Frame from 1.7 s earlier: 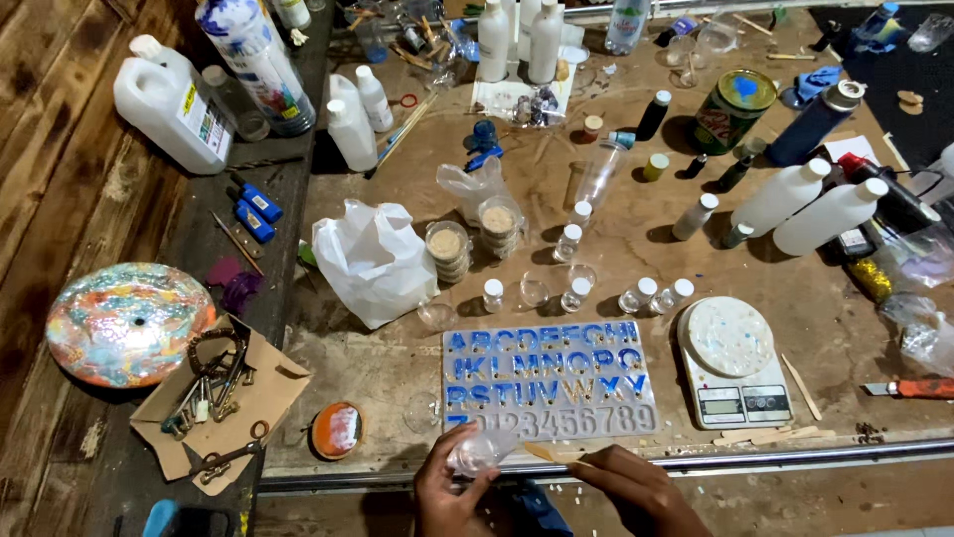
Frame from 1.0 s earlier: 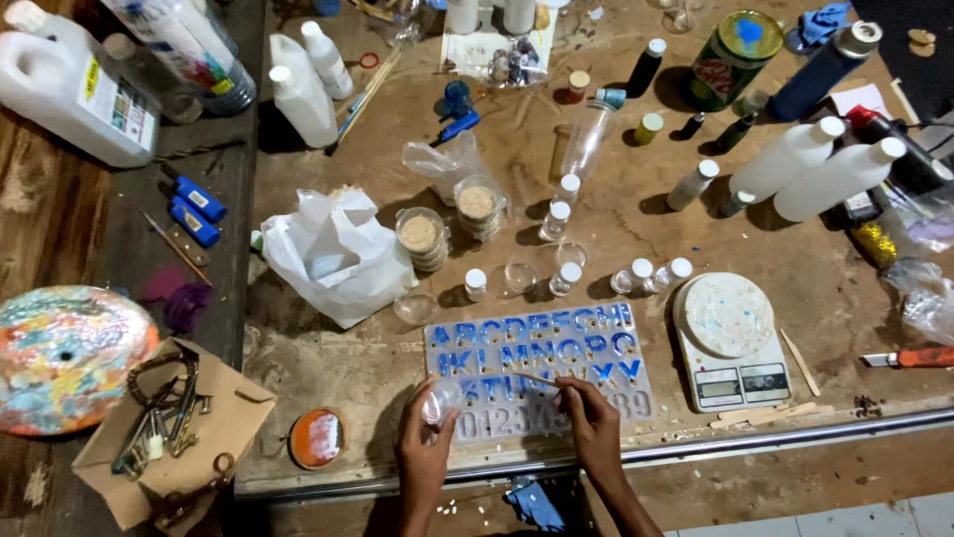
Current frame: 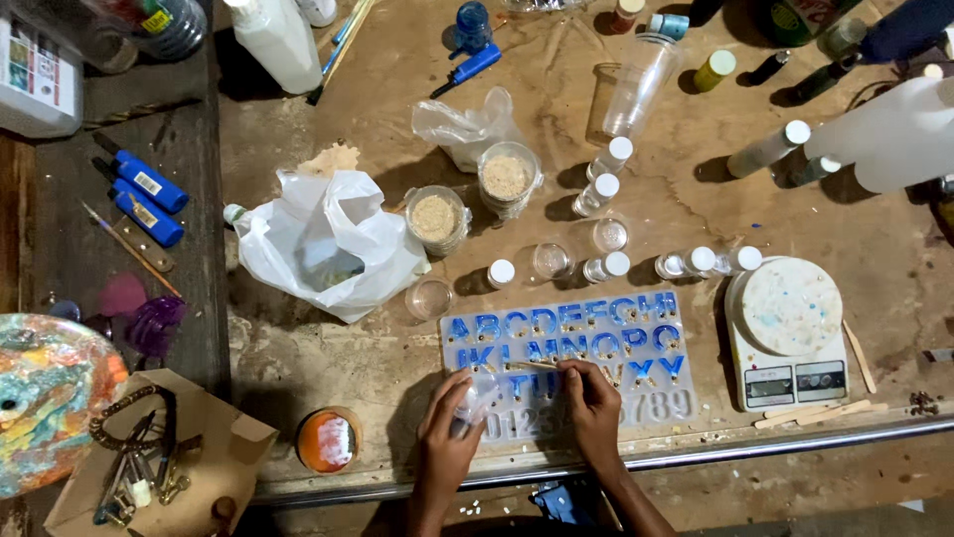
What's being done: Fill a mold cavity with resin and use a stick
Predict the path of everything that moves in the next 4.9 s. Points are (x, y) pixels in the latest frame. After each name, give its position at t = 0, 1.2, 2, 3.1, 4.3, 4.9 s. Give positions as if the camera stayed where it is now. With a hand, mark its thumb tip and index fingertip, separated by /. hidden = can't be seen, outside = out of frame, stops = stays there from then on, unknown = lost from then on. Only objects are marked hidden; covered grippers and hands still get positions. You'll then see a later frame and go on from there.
small clear plastic cup: (475, 397) (483, 382) stops
left hand: (483, 417)/(469, 380) (485, 400)/(479, 370) (488, 397)/(480, 366) stops

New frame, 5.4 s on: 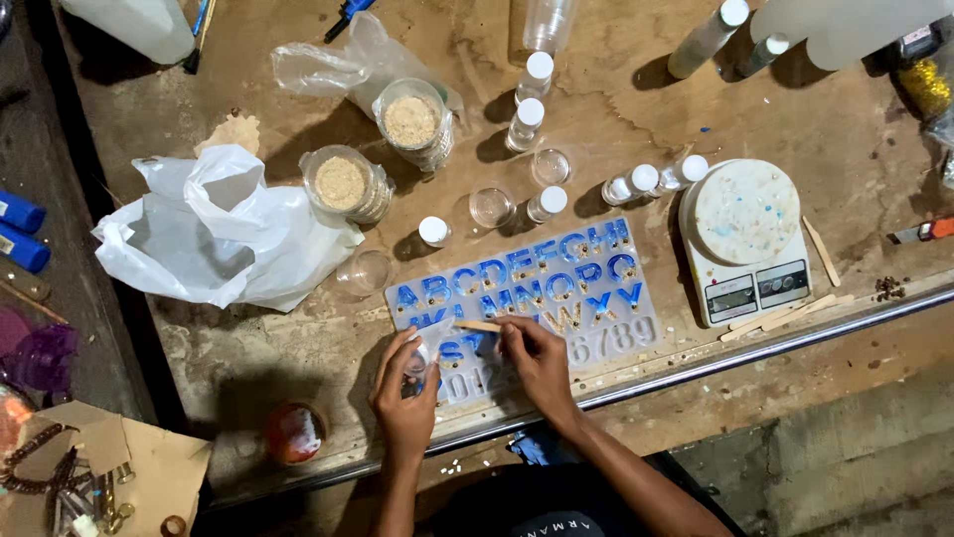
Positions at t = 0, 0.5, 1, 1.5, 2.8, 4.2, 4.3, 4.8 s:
small clear plastic cup: (425, 349) (430, 353) (424, 374) (426, 387) (459, 347) stops
wooden stir stick: (480, 325) (486, 328) (470, 360) (498, 391) (523, 318) (518, 314) stops
left hand: (434, 359)/(423, 342) (442, 361)/(426, 347) (441, 373)/(420, 357) (442, 390)/(418, 380) (467, 360)/(452, 339) (469, 354)/(459, 332) stops
right hand: (506, 330)/(492, 319) (516, 342)/(503, 326) (506, 396)/(485, 373) (547, 420)/(518, 403) (553, 330)/(541, 317) (547, 325)/(534, 313) stops

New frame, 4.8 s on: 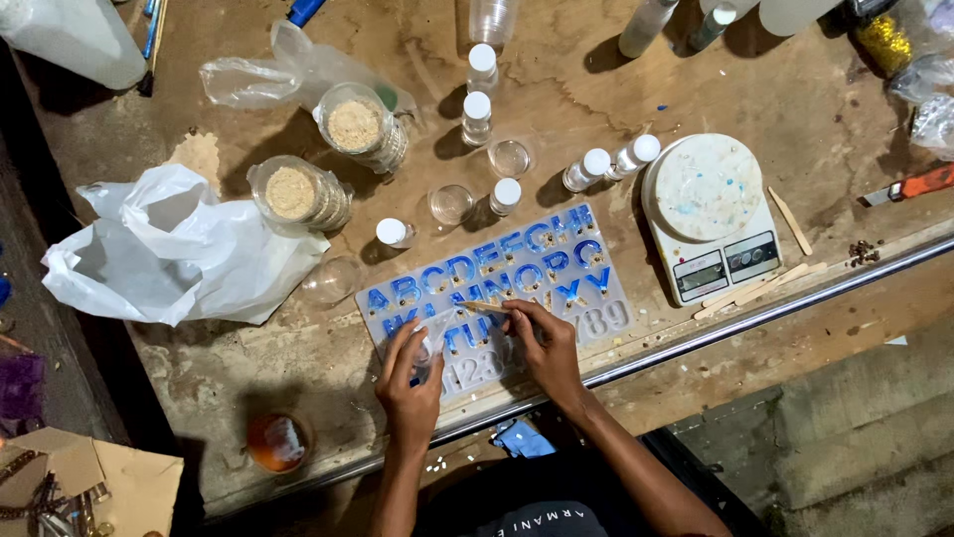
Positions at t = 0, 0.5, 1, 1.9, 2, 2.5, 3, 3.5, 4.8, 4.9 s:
small clear plastic cup: (429, 337) (430, 336) (430, 335) (428, 334) (427, 335) (429, 338) (431, 340) (427, 364) (462, 326) (463, 326)
wooden stir stick: (483, 306) (484, 306) (485, 306) (485, 306) (486, 307) (480, 320) (486, 315) (480, 369) (531, 302) (532, 302)
left hand: (439, 353)/(429, 331) (439, 352)/(429, 330) (439, 350)/(430, 330) (434, 347)/(427, 329) (435, 346)/(427, 327) (434, 348)/(427, 329) (437, 354)/(423, 335) (444, 368)/(417, 352) (469, 337)/(466, 312) (468, 336)/(465, 311)
right hand: (514, 315)/(502, 304) (514, 315)/(501, 304) (515, 315)/(502, 303) (515, 317)/(504, 303) (515, 316)/(504, 303) (507, 324)/(491, 317) (518, 324)/(501, 312) (528, 404)/(492, 380) (563, 316)/(550, 299) (562, 316)/(549, 301)

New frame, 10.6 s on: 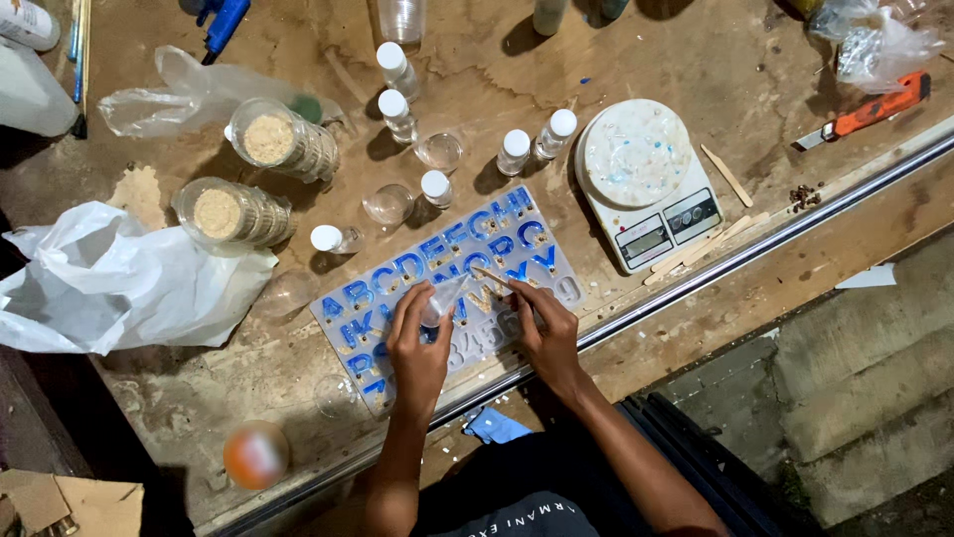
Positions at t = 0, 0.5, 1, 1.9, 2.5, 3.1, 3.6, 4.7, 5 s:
small clear plastic cup: (441, 301) (440, 302) (441, 302) (440, 303) (439, 298) (439, 299) (437, 305) (429, 312) (424, 313)
wooden stir stick: (493, 277) (495, 278) (494, 278) (493, 279) (492, 280) (487, 286) (484, 284) (473, 300) (480, 305)
left hand: (450, 311)/(435, 288) (449, 311)/(435, 287) (447, 313)/(437, 288) (447, 315)/(437, 290) (446, 308)/(434, 286) (450, 306)/(435, 287) (449, 311)/(431, 291) (448, 317)/(420, 295) (441, 318)/(413, 297)
right hand: (522, 297)/(508, 280) (522, 297)/(507, 280) (521, 298)/(507, 280) (521, 297)/(506, 282) (521, 297)/(506, 283) (511, 304)/(496, 286) (516, 304)/(501, 287) (504, 322)/(489, 313) (507, 323)/(491, 316)

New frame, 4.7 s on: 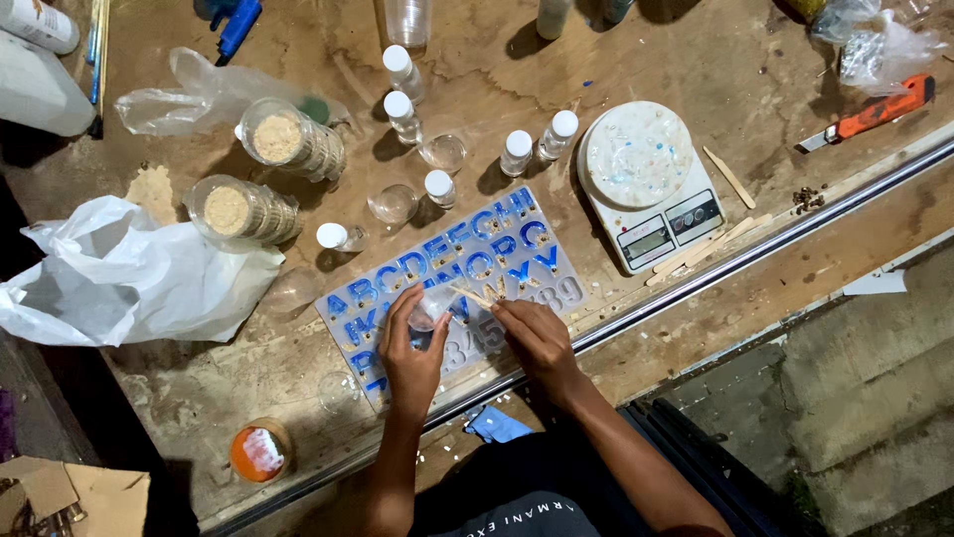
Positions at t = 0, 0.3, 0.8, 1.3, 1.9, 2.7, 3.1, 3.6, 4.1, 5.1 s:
small clear plastic cup: (431, 309) (426, 310) (437, 312) (434, 323) (431, 330) (466, 274) stops
wooden stir stick: (474, 297) (481, 302) (497, 292) (496, 303) (548, 273) (536, 276) stops
left hand: (449, 314)/(422, 292) (443, 315)/(415, 293) (449, 323)/(422, 298) (453, 330)/(426, 309) (452, 332)/(423, 308) (475, 283)/(457, 261) (473, 279)/(460, 261) stops
right hand: (505, 319)/(490, 310) (508, 320)/(492, 312) (535, 292)/(519, 286) (528, 298)/(514, 297) (584, 283)/(570, 274) (570, 290)/(560, 280) stops

